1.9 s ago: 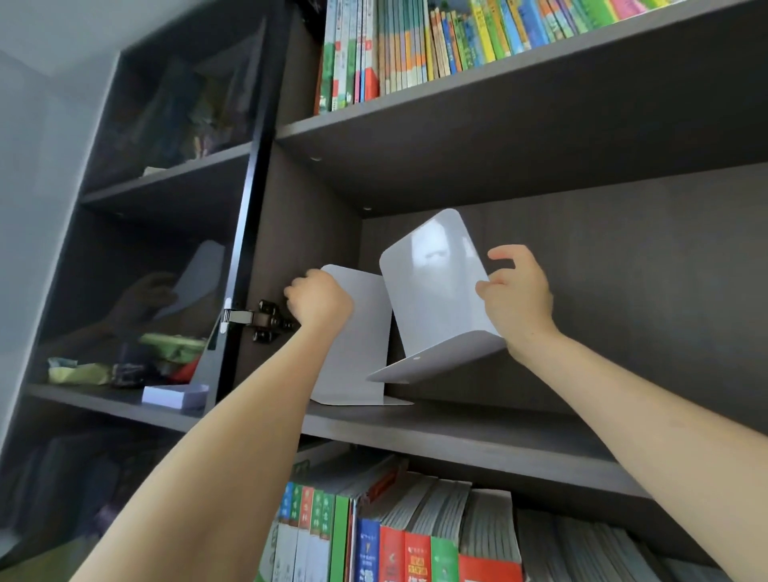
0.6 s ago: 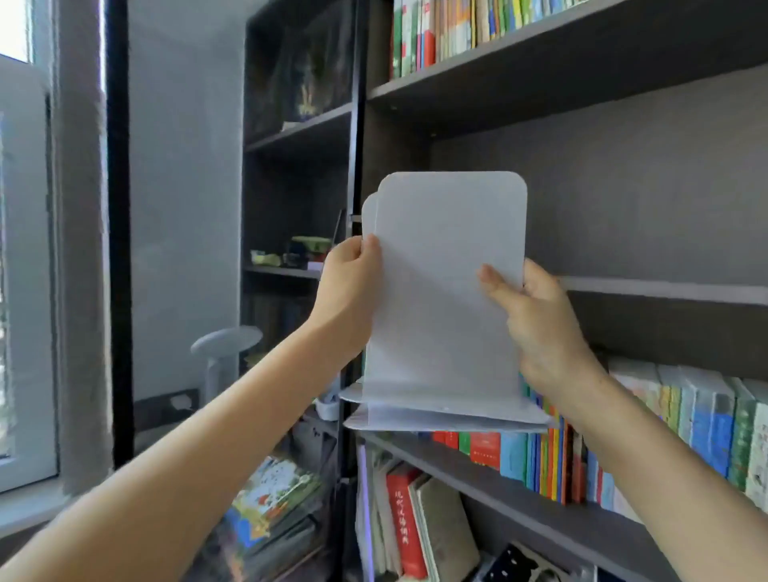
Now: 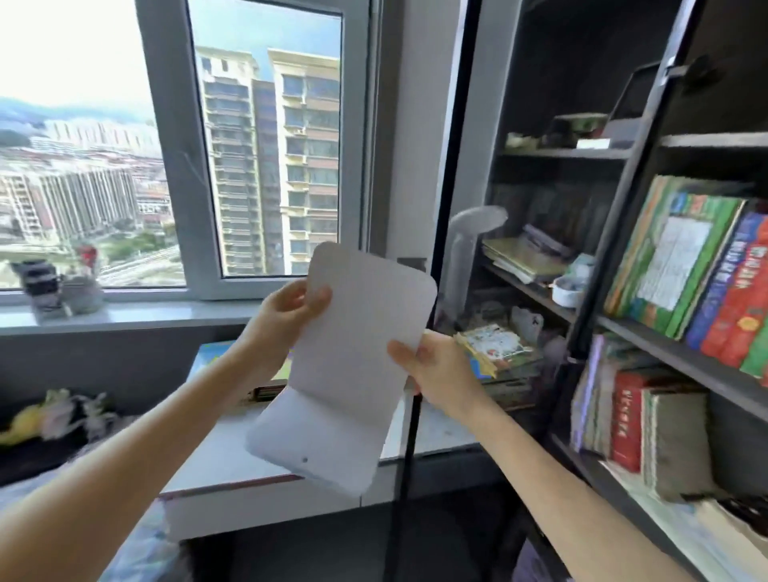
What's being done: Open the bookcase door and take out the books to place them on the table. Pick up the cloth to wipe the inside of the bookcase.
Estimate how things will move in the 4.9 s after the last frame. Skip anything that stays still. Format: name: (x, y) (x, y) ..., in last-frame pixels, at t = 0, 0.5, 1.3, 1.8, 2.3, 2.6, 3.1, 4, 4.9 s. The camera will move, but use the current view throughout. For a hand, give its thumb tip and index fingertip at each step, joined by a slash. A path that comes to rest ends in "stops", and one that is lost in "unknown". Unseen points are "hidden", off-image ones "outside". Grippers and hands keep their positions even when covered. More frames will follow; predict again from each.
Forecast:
white metal bookend: (348, 366) (310, 357) (354, 288) (340, 286) stops
left hand: (339, 289)/(340, 291) (310, 307)/(317, 307) (321, 283)/(323, 281) (331, 277)/(334, 266) (340, 272)/(345, 268) (361, 246)/(363, 246) (434, 322)/(443, 327) unknown
right hand: (384, 339)/(393, 360) (338, 345)/(347, 358) (367, 284)/(368, 291) (349, 280)/(345, 288) (355, 281)/(358, 280) (359, 282)/(351, 282) (411, 352)/(392, 357) unknown

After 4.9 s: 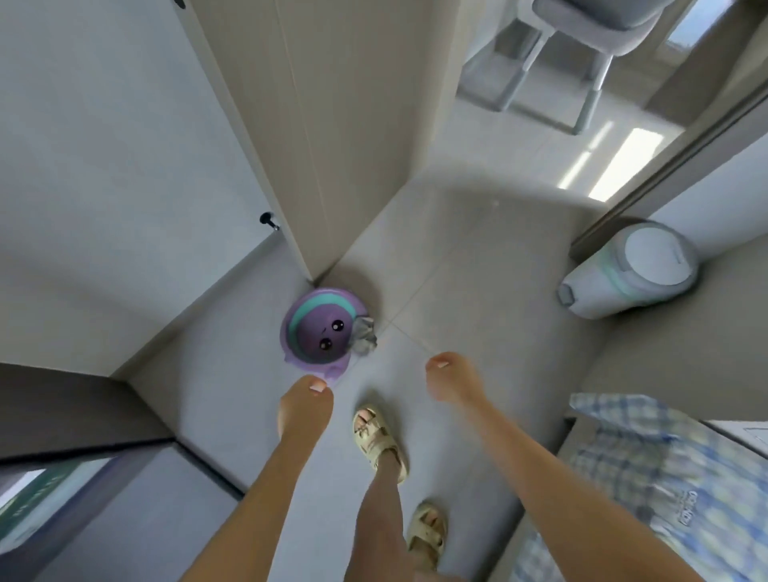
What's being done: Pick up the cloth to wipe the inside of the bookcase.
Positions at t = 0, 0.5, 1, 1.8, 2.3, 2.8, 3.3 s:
gray cleaning cloth: (362, 336) (362, 336) (360, 332) (347, 236) outside hidden hidden
left hand: (322, 390)/(331, 386) (352, 340)/(351, 341) (343, 350)/(348, 351) (336, 264)/(327, 255) outside unknown
right hand: (430, 367)/(423, 368) (382, 329)/(386, 334) (369, 335)/(372, 340) (334, 239)/(370, 228) unknown

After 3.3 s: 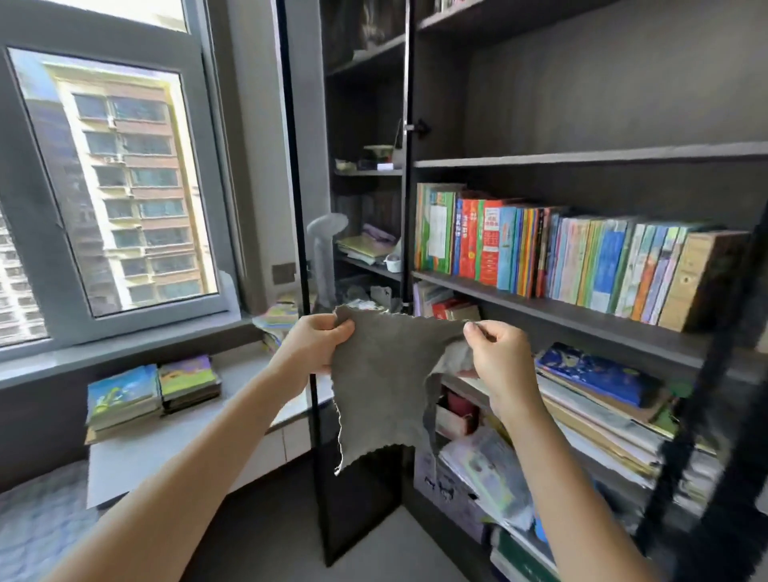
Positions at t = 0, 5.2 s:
left hand: (354, 323)/(361, 330) (437, 131)/(443, 122)

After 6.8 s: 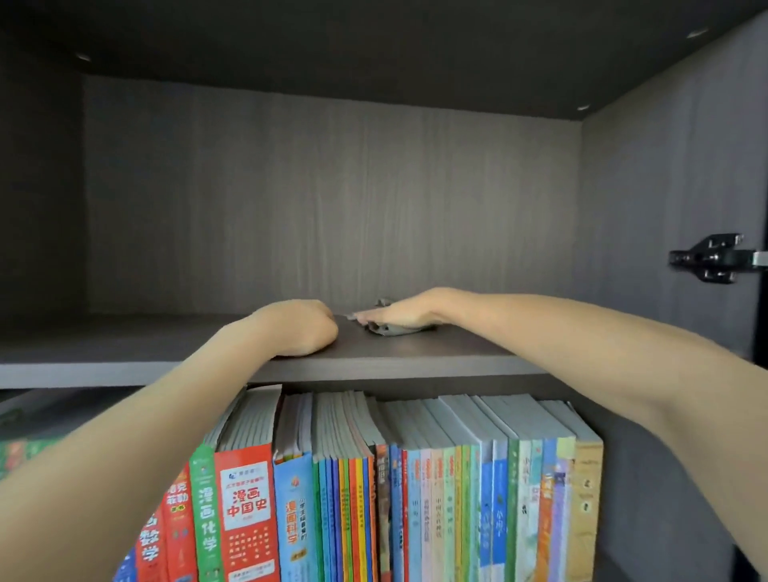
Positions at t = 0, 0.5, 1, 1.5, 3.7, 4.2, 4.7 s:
gray cleaning cloth: (390, 324) (487, 341) (531, 330) (580, 320) hidden (237, 317) (232, 308)
left hand: (331, 321)/(325, 335) (404, 319)/(391, 331) (437, 314)/(427, 316) (434, 315)/(426, 313) (0, 150)/(60, 189) (142, 312)/(151, 315) (148, 313)/(165, 315)
right hand: (344, 316)/(355, 321) (476, 329)/(463, 335) (498, 332)/(496, 331) (548, 317)/(556, 331) unknown

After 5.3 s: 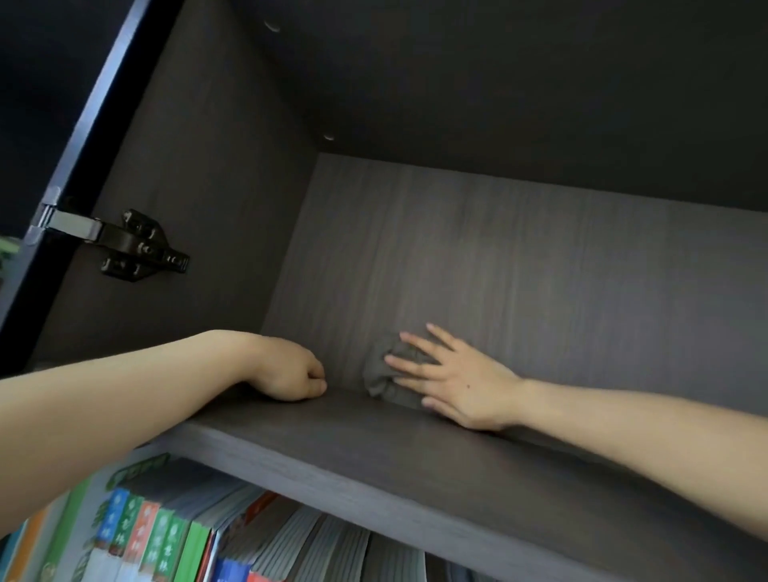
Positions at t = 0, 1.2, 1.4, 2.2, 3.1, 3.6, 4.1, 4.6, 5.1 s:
gray cleaning cloth: (396, 372) (640, 450) (723, 348) outside hidden outside outside outside outside
left hand: (330, 384)/(322, 391) (553, 469)/(540, 459) (547, 464)/(538, 457) outside unknown
right hand: (423, 392)/(404, 371) (723, 490)/(669, 469) outside/(747, 348) outside unknown

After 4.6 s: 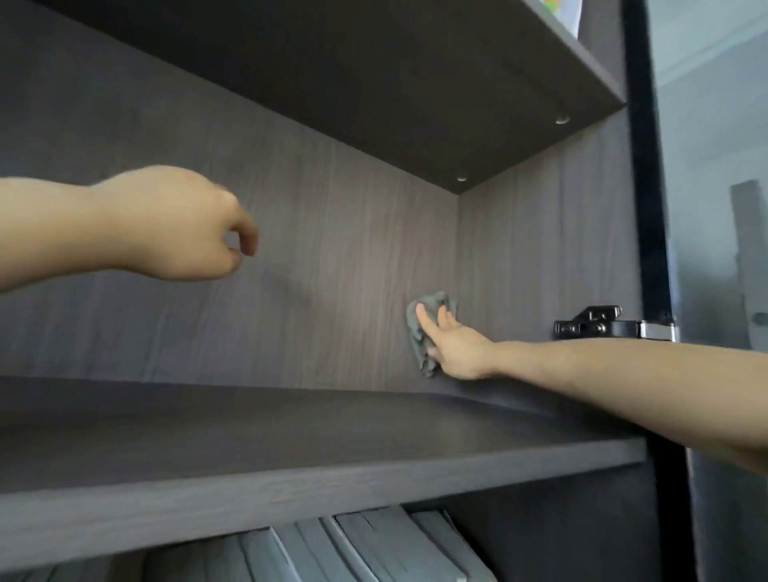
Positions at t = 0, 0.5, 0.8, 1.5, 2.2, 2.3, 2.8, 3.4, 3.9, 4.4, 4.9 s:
gray cleaning cloth: (426, 329) (430, 245) (240, 138) (393, 182) (434, 326) (458, 241) (461, 354) (502, 354) (512, 281) (398, 220) (313, 244)
left hand: (246, 243)/(267, 241) (233, 212)/(250, 213) (189, 217)/(210, 203) (100, 212)/(168, 181) (116, 226)/(173, 196) (149, 226)/(209, 198) (165, 295)/(236, 279) (170, 291)/(237, 285) (156, 301)/(235, 291) (166, 292)/(229, 288) (147, 203)/(143, 209)
right hand: (433, 344)/(425, 298) (414, 257)/(426, 230) (220, 182)/(211, 138) (388, 206)/(390, 179) (439, 333)/(440, 311) (460, 259)/(455, 248) (480, 369)/(465, 373) (509, 353)/(505, 339) (516, 298)/(520, 279) (388, 216)/(393, 191) (321, 269)/(295, 252)

